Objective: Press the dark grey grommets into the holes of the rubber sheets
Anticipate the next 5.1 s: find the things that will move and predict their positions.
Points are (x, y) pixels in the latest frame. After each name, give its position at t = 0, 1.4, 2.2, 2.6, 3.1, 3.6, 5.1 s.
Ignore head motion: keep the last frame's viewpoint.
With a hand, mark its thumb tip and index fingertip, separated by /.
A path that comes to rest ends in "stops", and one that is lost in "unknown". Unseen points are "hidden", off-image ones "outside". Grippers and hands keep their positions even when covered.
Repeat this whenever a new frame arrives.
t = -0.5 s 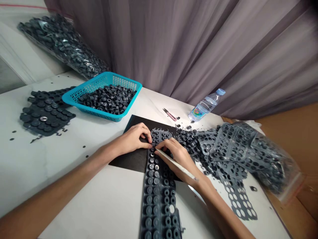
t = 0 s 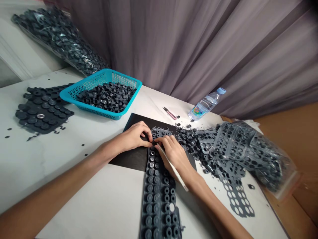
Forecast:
long dark grey rubber sheet with grommets: (160, 183) (160, 182) (160, 176) (160, 176) (160, 175) stops
thin white stick tool: (172, 167) (184, 161) (176, 162) (175, 163) (185, 155) (180, 162) (180, 162)
right hand: (158, 144)/(157, 141) (173, 138)/(172, 133) (158, 149)/(158, 148) (157, 149)/(157, 149) (173, 135)/(173, 131) (162, 150)/(161, 148) (162, 150)/(163, 147)

